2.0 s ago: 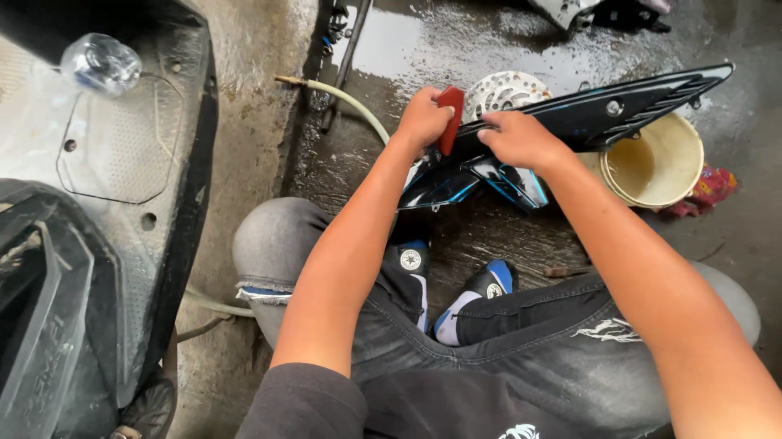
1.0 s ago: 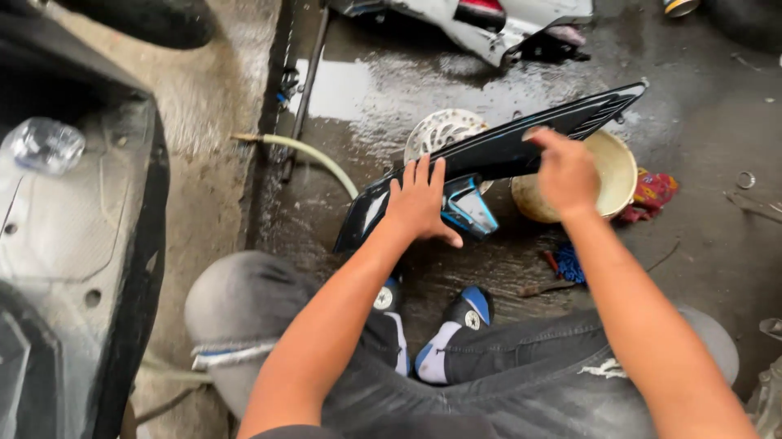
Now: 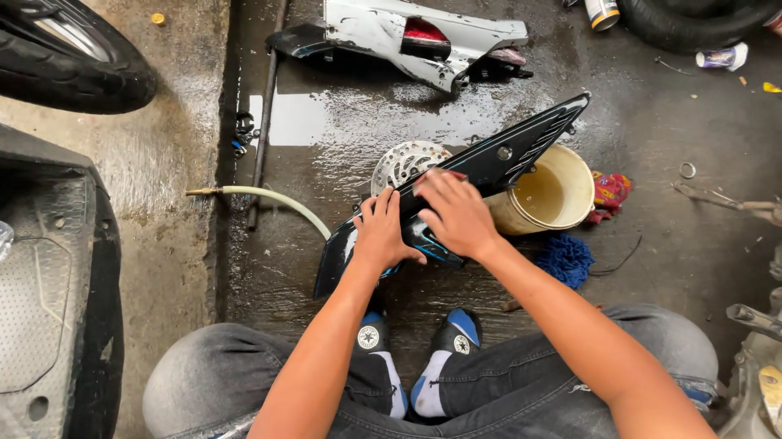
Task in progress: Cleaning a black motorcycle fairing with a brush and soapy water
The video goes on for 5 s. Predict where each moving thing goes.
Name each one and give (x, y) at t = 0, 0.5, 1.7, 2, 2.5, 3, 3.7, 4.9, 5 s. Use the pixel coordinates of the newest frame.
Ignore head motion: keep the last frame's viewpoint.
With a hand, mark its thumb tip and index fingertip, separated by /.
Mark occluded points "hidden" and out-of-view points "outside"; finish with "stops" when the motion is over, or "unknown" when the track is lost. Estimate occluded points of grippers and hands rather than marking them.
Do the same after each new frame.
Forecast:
flat red scrubbing pad: (440, 180) (439, 184) (467, 187) (508, 164) (441, 182) (419, 196) (438, 184) (514, 143) (485, 163)
left hand: (423, 261)/(394, 194) (421, 262)/(393, 194) (422, 262)/(394, 193) (424, 261)/(395, 193) (421, 255)/(390, 189) (413, 248)/(389, 190) (424, 260)/(401, 200) stops
right hand: (419, 213)/(420, 186) (418, 219)/(421, 192) (451, 217)/(450, 192) (495, 183)/(498, 165) (418, 214)/(420, 189) (400, 238)/(399, 208) (418, 221)/(418, 193) (487, 178)/(487, 154) (468, 202)/(462, 173)

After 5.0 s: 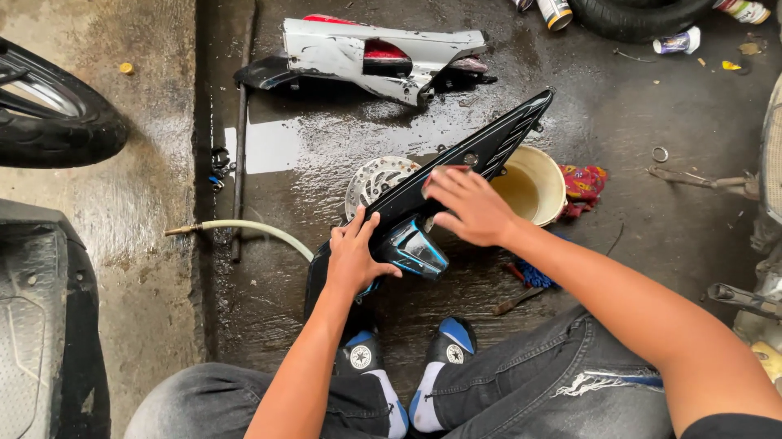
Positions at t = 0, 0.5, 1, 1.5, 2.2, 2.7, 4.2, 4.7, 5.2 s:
flat red scrubbing pad: (445, 177) (472, 151) (481, 153) (455, 184) (472, 168) (424, 188) hidden (444, 231) (420, 187)
right hand: (433, 218)/(424, 189) (452, 183)/(452, 160) (467, 177)/(464, 156) (444, 219)/(437, 193) (455, 202)/(455, 173) (409, 227)/(405, 198) (466, 219)/(431, 179) (463, 235)/(426, 197) (412, 217)/(405, 198)

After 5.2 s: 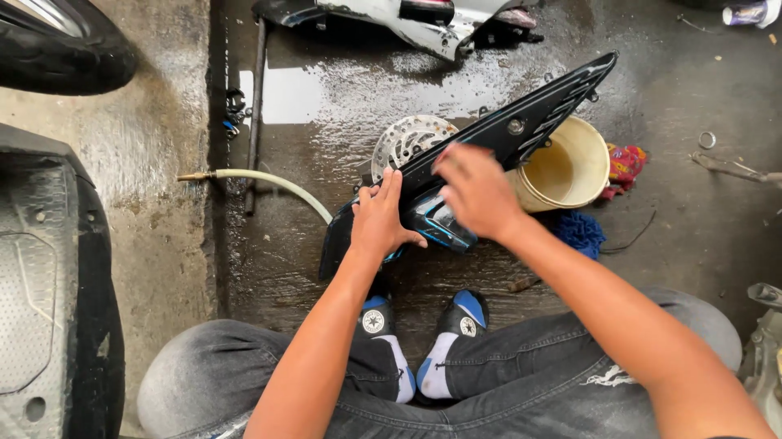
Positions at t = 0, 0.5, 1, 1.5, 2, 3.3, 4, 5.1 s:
flat red scrubbing pad: (455, 155) (488, 129) (501, 122) (499, 120) (488, 127) (453, 202) (474, 224) (457, 210)
left hand: (425, 247)/(397, 175) (424, 247)/(397, 174) (412, 226)/(422, 187) (421, 238)/(445, 179) (438, 242)/(439, 219) (458, 245)/(414, 186) stops
right hand: (442, 187)/(437, 165) (474, 159)/(472, 137) (476, 160)/(480, 123) (477, 156)/(479, 121) (476, 165)/(475, 131) (469, 232)/(446, 214) (494, 245)/(468, 230) (475, 238)/(452, 218)

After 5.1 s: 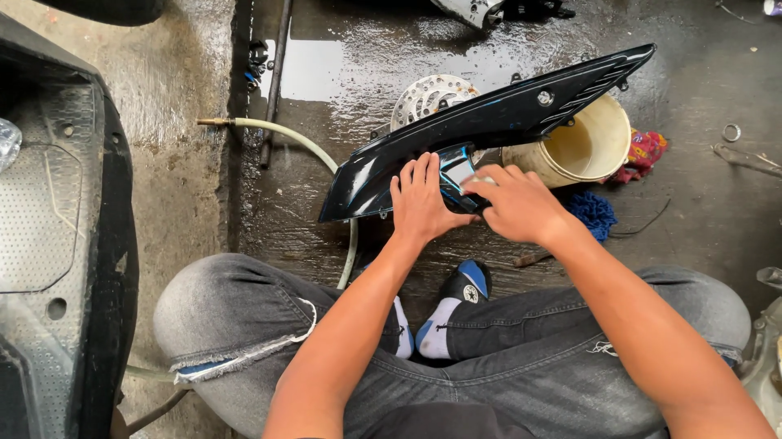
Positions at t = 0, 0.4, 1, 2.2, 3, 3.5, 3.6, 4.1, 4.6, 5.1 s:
flat red scrubbing pad: (477, 180) (463, 163) (446, 171) (463, 164) (488, 187) (439, 163) (440, 163) (440, 156) (471, 187) (475, 186)
left hand: (471, 219)/(434, 156) (474, 209)/(425, 151) (464, 202)/(422, 160) (477, 209)/(424, 159) (477, 213)/(425, 157) (472, 201)/(428, 176) (475, 202)/(428, 178) (478, 205)/(430, 182) (477, 207)/(421, 166) (476, 207)/(422, 165)
right hand: (493, 209)/(471, 190) (478, 193)/(456, 170) (464, 199)/(437, 177) (482, 194)/(456, 173) (505, 202)/(484, 193) (457, 194)/(434, 173) (460, 188)/(434, 169) (459, 178)/(434, 159) (494, 211)/(469, 198) (496, 211)/(471, 198)

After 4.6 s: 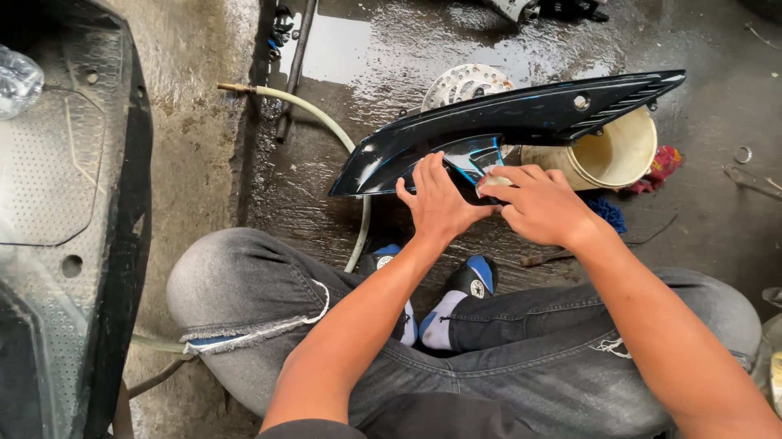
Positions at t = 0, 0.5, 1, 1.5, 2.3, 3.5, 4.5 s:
flat red scrubbing pad: (492, 182) (496, 181) (485, 169) (464, 151) (488, 139) (507, 176) (509, 180)
right hand: (514, 208)/(488, 193) (516, 208)/(491, 192) (504, 199)/(478, 181) (482, 183)/(458, 160) (494, 169)/(481, 146) (519, 202)/(498, 185) (524, 203)/(502, 186)

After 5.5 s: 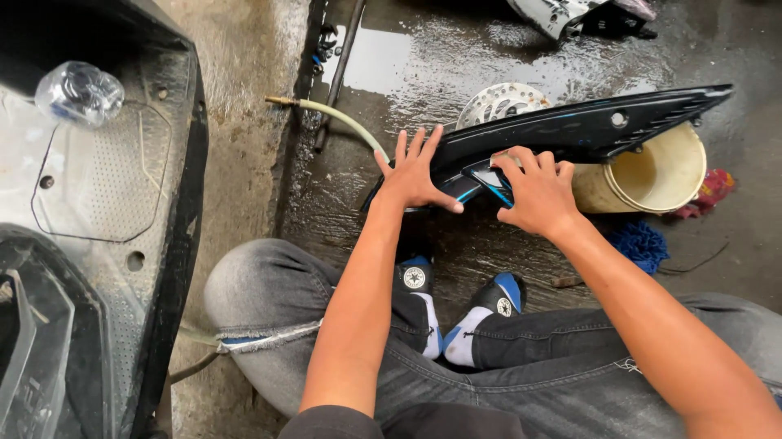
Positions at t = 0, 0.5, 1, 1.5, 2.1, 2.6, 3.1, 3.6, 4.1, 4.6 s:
black motorcycle fairing with blue stripes: (525, 137) (519, 128) (529, 119) (523, 122) (526, 125) (529, 121) (530, 117) (515, 128) (538, 142) (544, 134)
flat red scrubbing pad: (503, 160) (508, 164) (513, 169) (509, 183) (484, 193) (479, 164) (474, 163) (647, 115) (617, 194) (573, 111)
left hand: (461, 211)/(439, 127) (470, 171)/(454, 132) (478, 171)/(487, 128) (471, 172)/(473, 130) (447, 183)/(450, 142) (452, 189)/(447, 148) (452, 185)/(446, 155) (446, 190)/(442, 154) (451, 163)/(449, 138) (511, 92)/(521, 123)
right hand: (506, 210)/(501, 165) (553, 183)/(538, 146) (526, 217)/(509, 171) (518, 231)/(491, 186) (494, 246)/(465, 204) (487, 207)/(464, 168) (485, 206)/(459, 173) (625, 132)/(628, 125) (607, 186)/(606, 192) (562, 135)/(541, 129)

